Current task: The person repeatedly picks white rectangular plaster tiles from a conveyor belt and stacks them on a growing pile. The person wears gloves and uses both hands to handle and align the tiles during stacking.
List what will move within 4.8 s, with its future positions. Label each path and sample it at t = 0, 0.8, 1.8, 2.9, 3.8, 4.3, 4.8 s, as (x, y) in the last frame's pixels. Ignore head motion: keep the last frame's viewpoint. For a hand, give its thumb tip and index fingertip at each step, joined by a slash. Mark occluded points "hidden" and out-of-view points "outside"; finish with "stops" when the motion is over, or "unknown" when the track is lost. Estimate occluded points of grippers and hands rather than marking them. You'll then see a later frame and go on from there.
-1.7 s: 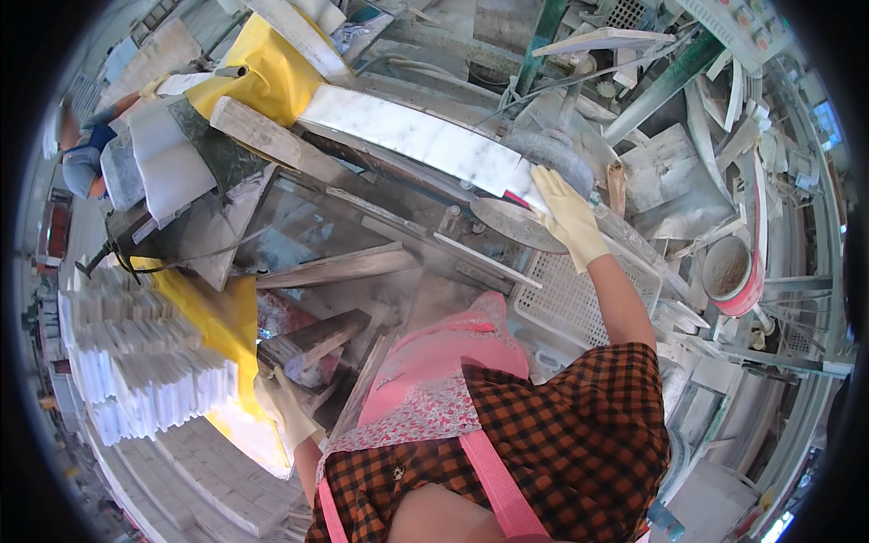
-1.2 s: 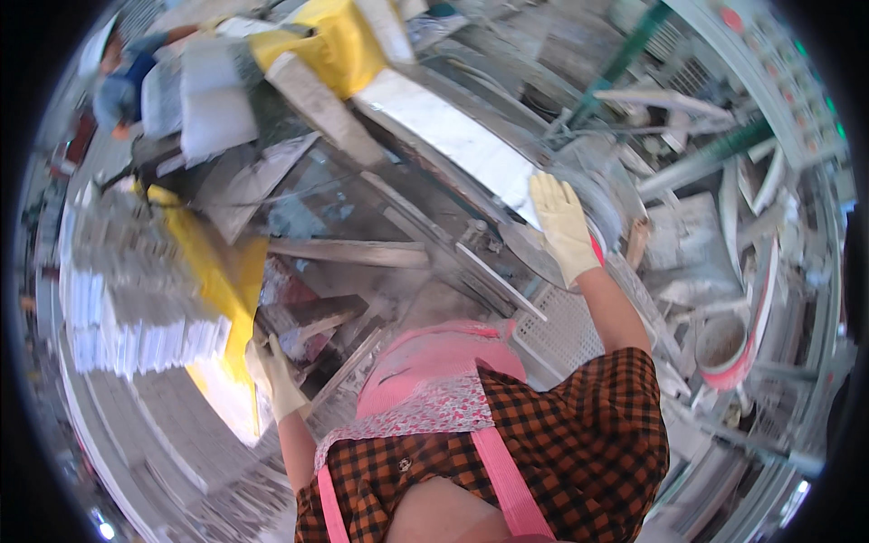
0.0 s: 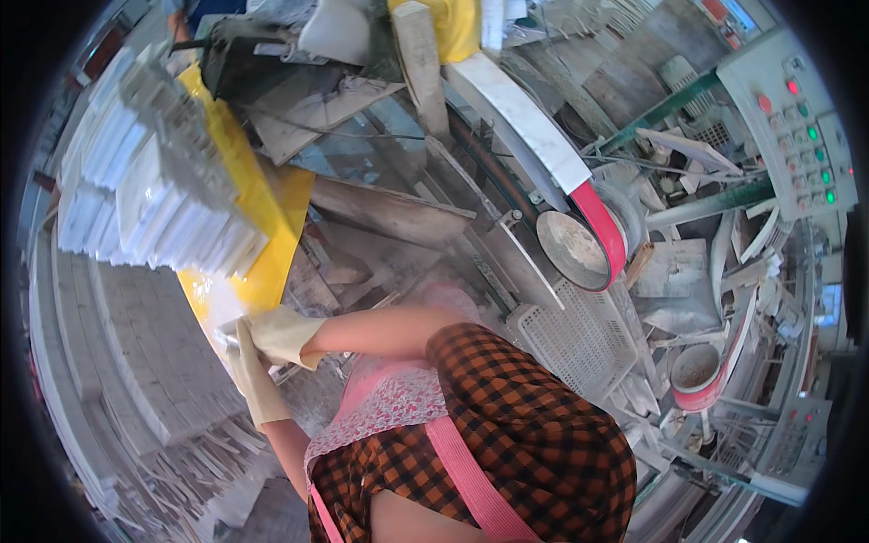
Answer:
white plaster tile: (234, 330) (218, 318) (235, 318) hidden hidden hidden hidden
white plaster tile: (569, 172) (569, 184) (472, 163) (255, 319) (254, 329) (251, 323) (249, 319)
white plaster tile: hidden hidden hidden (543, 132) (543, 132) (543, 132) (548, 152)
left hand: (237, 322)/(243, 319) (227, 320)/(220, 321) (251, 305)/(244, 314) (242, 311)/(229, 317) (239, 323)/(221, 321) (237, 316)/(222, 313) (234, 315)/(220, 319)
right hand: (244, 348)/(240, 338) (558, 190)/(562, 159) (473, 155)/(469, 149) (413, 163)/(411, 148) (463, 111)/(473, 82) (480, 123)/(485, 100) (550, 183)/(546, 148)

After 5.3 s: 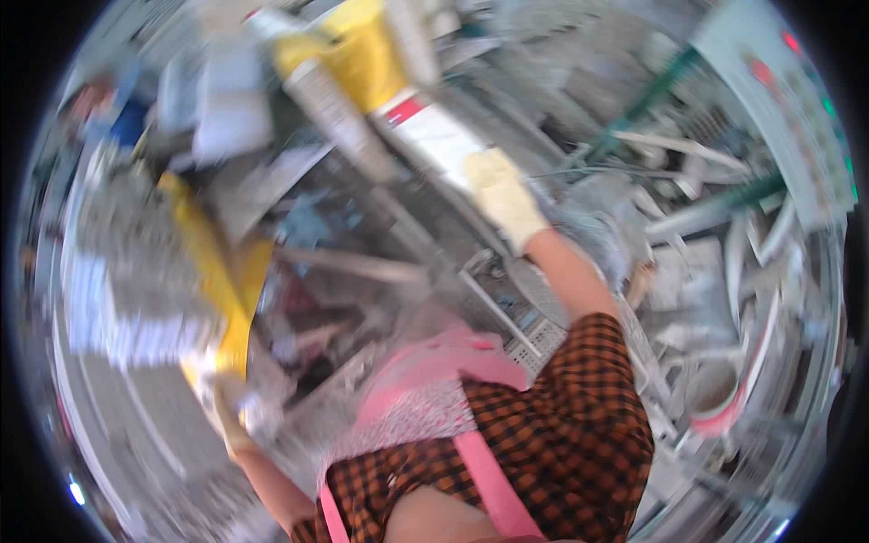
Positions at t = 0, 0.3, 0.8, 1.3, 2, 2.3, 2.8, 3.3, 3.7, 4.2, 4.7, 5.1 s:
white plaster tile: (470, 166) (450, 157) (450, 149) (250, 327) (236, 376) (233, 381) (231, 387) (230, 383) (230, 374) hidden hidden hidden
white plaster tile: (428, 130) (428, 130) (428, 130) (428, 130) (428, 130) (428, 130) (463, 165) (477, 175) (381, 204) (221, 384) hidden hidden
small stack of white plaster tiles: (228, 392) (224, 389) (217, 383) (209, 377) (232, 380) (231, 386) (229, 390) (228, 387) (230, 384) (233, 383) (236, 370) (230, 378)
left hand: (218, 367)/(210, 366) (238, 281)/(225, 276) (241, 289)/(230, 285) (224, 377)/(216, 375) (219, 376)/(210, 384) (220, 384)/(209, 393) (215, 388)/(208, 391) (214, 383)/(208, 386) (219, 375)/(210, 390) (216, 372)/(217, 382) (236, 368)/(215, 388) (233, 367)/(216, 388)
right hand: (478, 186)/(469, 167) (443, 169)/(438, 143) (443, 163)/(446, 149) (249, 323)/(256, 324) (255, 357)/(245, 338) (398, 152)/(400, 135) (449, 170)/(449, 145) (490, 205)/(475, 171) (393, 204)/(389, 196) (236, 382)/(230, 356) (246, 348)/(231, 349) (237, 367)/(209, 355)

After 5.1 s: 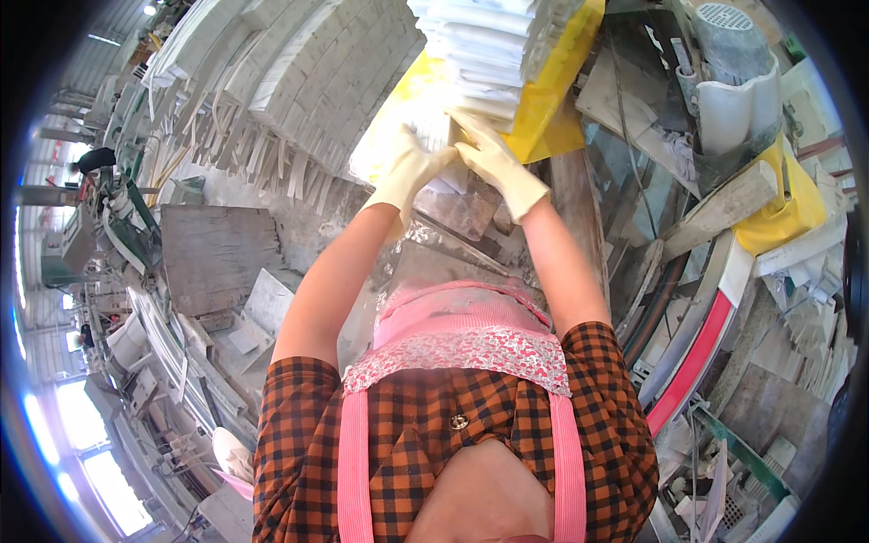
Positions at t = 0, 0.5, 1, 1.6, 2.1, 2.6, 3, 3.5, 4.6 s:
small stack of white plaster tiles: (436, 147) (437, 149) (445, 156) (450, 161) (387, 164) (264, 100) (245, 32) (254, 31) (245, 28)
left hand: (457, 151)/(410, 128) (455, 153)/(409, 130) (458, 160)/(435, 139) (461, 145)/(445, 147) (389, 159)/(409, 163) (258, 102)/(257, 107) (234, 46)/(239, 29) (243, 32)/(256, 16) (245, 58)/(246, 41)
right hand: (456, 153)/(451, 111) (456, 199)/(458, 117) (447, 184)/(461, 130) (459, 184)/(474, 145) (501, 178)/(509, 156) (504, 177)/(513, 165) (417, 124)/(433, 115) (365, 103)/(375, 97) (293, 37)/(310, 24)

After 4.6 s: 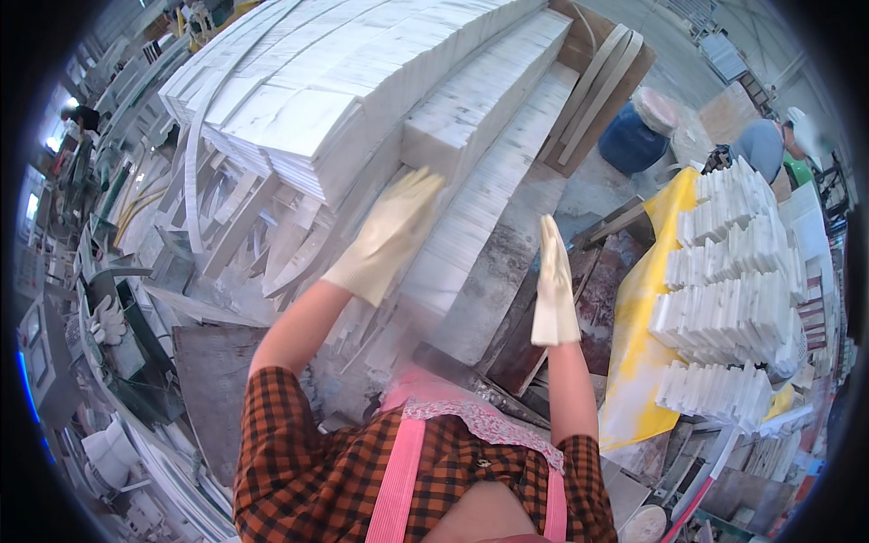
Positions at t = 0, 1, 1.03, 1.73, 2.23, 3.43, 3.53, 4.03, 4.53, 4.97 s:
left hand: (424, 203)/(435, 172) (413, 241)/(415, 211) (412, 240)/(415, 210) (413, 240)/(414, 211) (417, 236)/(416, 209) (413, 241)/(413, 211) (412, 241)/(413, 211) (411, 242)/(413, 212) (413, 242)/(411, 210) (373, 171)/(401, 166)
right hand: (541, 239)/(548, 214) (446, 150)/(500, 128) (448, 150)/(500, 130) (443, 157)/(494, 135) (427, 148)/(445, 106) (432, 161)/(492, 146) (433, 162)/(492, 144) (448, 165)/(488, 149) (437, 160)/(489, 143) (434, 133)/(449, 106)

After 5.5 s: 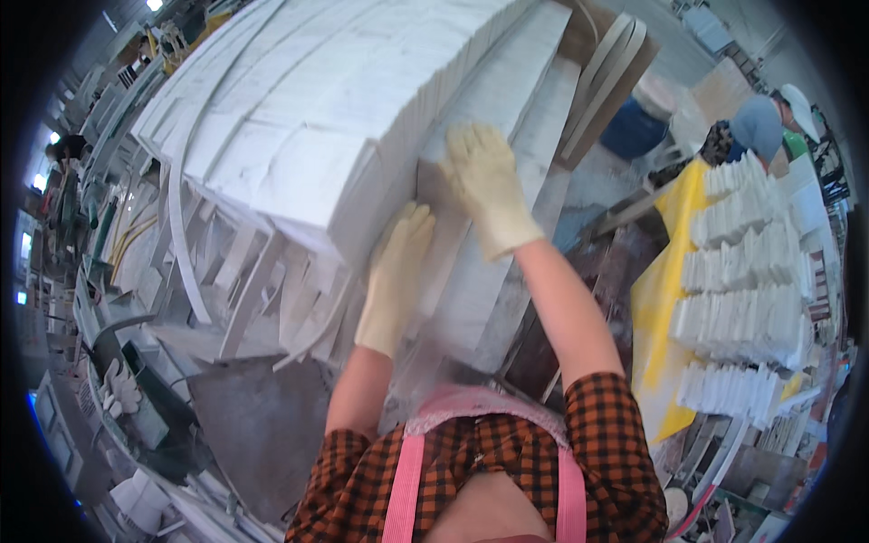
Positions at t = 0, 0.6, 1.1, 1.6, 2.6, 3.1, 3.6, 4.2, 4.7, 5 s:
left hand: (404, 223)/(412, 210) (325, 280)/(358, 270) (323, 287)/(347, 270) (394, 315)/(397, 302) (617, 450)/(640, 405) (666, 483)/(665, 465) (680, 449)/(679, 434) (652, 415)/(651, 397) (636, 405)/(639, 389) (630, 396)/(633, 380)
right hand: (448, 158)/(454, 128) (533, 220)/(521, 211) (556, 181)/(542, 166) (484, 151)/(514, 127) (618, 440)/(602, 417) (658, 478)/(647, 479) (680, 500)/(681, 487) (704, 480)/(714, 477) (688, 479)/(697, 478) (684, 500)/(689, 501)

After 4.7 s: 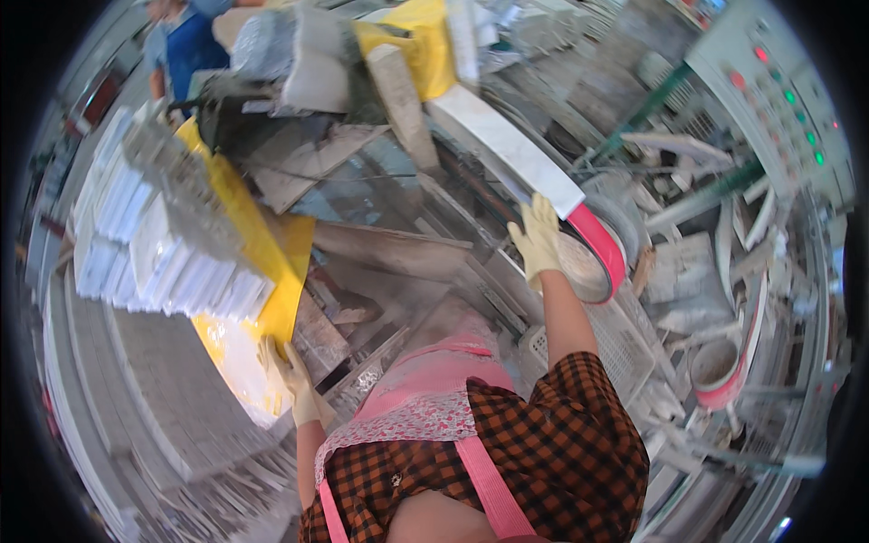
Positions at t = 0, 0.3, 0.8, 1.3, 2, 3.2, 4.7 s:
left hand: (284, 344)/(267, 337) (278, 346)/(262, 338) (308, 293)/(299, 279) (327, 287)/(321, 289) (337, 288)/(332, 296) (344, 289)/(338, 296) (346, 289)/(339, 293)
right hand: (512, 224)/(526, 202) (554, 235)/(566, 221) (591, 278)/(597, 272) (579, 258)/(587, 249) (536, 225)/(559, 211) (545, 231)/(567, 219) (550, 238)/(571, 226)

